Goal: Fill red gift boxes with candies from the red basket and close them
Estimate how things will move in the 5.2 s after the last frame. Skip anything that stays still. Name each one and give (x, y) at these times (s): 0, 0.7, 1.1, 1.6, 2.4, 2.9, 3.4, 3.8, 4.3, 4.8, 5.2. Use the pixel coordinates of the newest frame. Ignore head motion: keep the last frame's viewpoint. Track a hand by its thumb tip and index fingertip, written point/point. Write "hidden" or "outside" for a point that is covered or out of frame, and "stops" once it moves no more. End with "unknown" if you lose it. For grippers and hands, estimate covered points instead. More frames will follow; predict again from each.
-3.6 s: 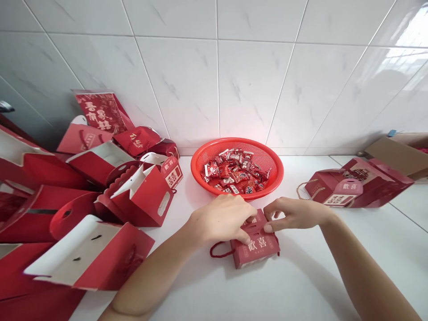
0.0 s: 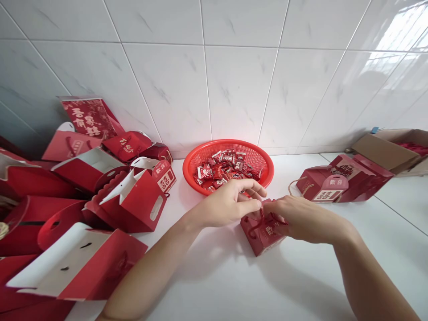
red gift box with cord handles: (265, 229) (267, 229) (268, 229) (287, 199) (288, 186) (300, 183) (312, 184) (325, 186) stops
red gift box with slot handle and white flap: (136, 201) (136, 201) (136, 201) (136, 201) (136, 201) (136, 201) (136, 201) (136, 201) (142, 209) (154, 206) (203, 228)
left hand: (262, 207)/(266, 202) (259, 211)/(255, 215) (257, 232)/(247, 232) (273, 247)/(273, 232) (266, 233)/(264, 219) (249, 216)/(250, 204) (239, 203)/(241, 195) (232, 177)/(231, 183) (160, 173)/(158, 181) (154, 196)/(172, 184) (199, 224)/(221, 228)
right hand: (280, 224)/(282, 227) (267, 211)/(274, 215) (274, 216)/(278, 219) (301, 188)/(293, 190) (283, 187)/(274, 188) (295, 190)/(289, 195) unknown

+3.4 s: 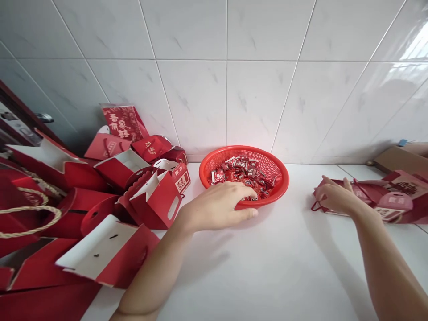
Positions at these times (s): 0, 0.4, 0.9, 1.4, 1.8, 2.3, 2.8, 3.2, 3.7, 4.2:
red gift box with cord handles: (331, 196) (344, 198) stops
red gift box with slot handle and white flap: (157, 200) (157, 200) (163, 206) (173, 205) (219, 230) (237, 232) (235, 230) (235, 231) (234, 236) (235, 235)
left hand: (257, 209)/(258, 202) (251, 182)/(249, 189) (182, 174)/(179, 181) (175, 196)/(190, 186) (218, 226)/(238, 232) (238, 216)/(260, 218) (238, 223)/(243, 206) (235, 224)/(249, 204) (232, 214)/(251, 208) (240, 210)/(250, 202)

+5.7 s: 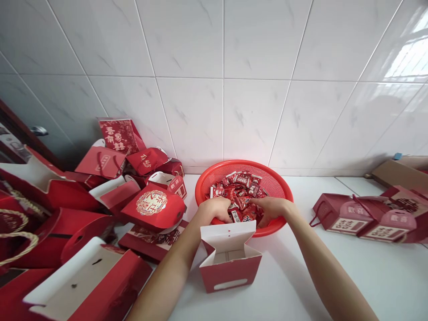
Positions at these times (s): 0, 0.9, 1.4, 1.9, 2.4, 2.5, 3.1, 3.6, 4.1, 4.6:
handful of red wrapped candies: hidden hidden hidden hidden hidden hidden hidden (237, 186) (234, 178) (233, 177)
left hand: (229, 227)/(228, 217) (238, 214)/(239, 214) (241, 192)/(241, 195) (233, 214)/(234, 210) (237, 208)/(230, 213) (236, 206)/(229, 211) (235, 195)/(230, 201) (247, 189)/(245, 191) (238, 176)/(233, 182) (236, 174)/(230, 183)
right hand: (262, 232)/(248, 204) (253, 206)/(244, 199) (252, 187)/(252, 179) (251, 188)/(251, 182) (251, 197)/(245, 187) (250, 201)/(246, 190) (258, 200)/(249, 195) (246, 189)/(246, 188) (255, 211)/(247, 212) (251, 199)/(247, 200)

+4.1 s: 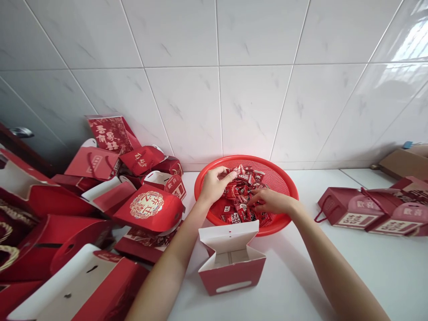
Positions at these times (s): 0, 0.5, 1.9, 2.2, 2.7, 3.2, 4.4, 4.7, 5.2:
handful of red wrapped candies: (233, 175) (233, 174) (227, 179) (228, 178) (228, 178) (229, 177) (225, 172) stops
red and black wrapped candy: hidden hidden (254, 165) (249, 165) (241, 167) (243, 174) hidden hidden hidden
left hand: (238, 172)/(233, 179) (236, 171)/(230, 180) (231, 171)/(223, 173) (232, 171)/(233, 165) (238, 173)/(238, 168) (237, 173)/(236, 169) (226, 168)/(227, 165) stops
right hand: (258, 208)/(248, 209) (253, 195)/(249, 197) (253, 157)/(255, 165) (252, 162)/(251, 156) (246, 171)/(252, 168) (246, 174)/(246, 168) (241, 185)/(241, 176) (248, 193)/(245, 187) (242, 193)/(246, 188)

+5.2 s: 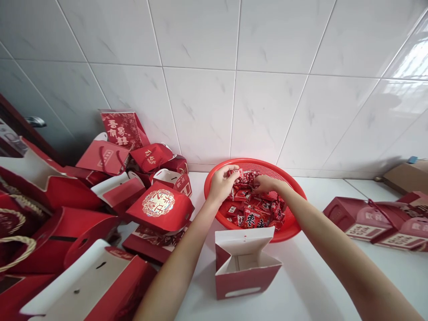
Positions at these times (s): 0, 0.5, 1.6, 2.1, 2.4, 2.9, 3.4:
left hand: (239, 172)/(239, 169) (239, 172)/(240, 169) (237, 172)/(238, 168) (232, 167)/(234, 166) (230, 170)/(232, 164) (231, 168)/(226, 159) (233, 168)/(228, 162)
right hand: (249, 196)/(252, 192) (250, 202)/(246, 190) (244, 191)/(254, 193) (248, 183)/(247, 186) (247, 172)/(254, 175) (248, 167)/(252, 169) (247, 170)/(252, 168)

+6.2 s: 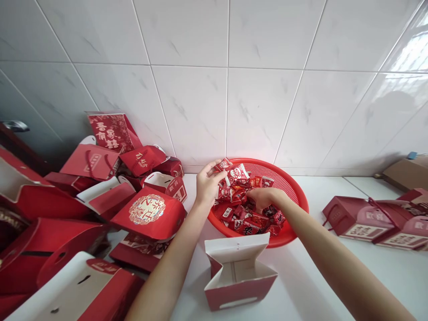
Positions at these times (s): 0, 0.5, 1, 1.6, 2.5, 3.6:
right hand: (261, 214)/(249, 206) (247, 186)/(248, 184) (246, 183)/(250, 183) (249, 179)/(251, 179) (253, 191)/(250, 187) (258, 196)/(256, 188)

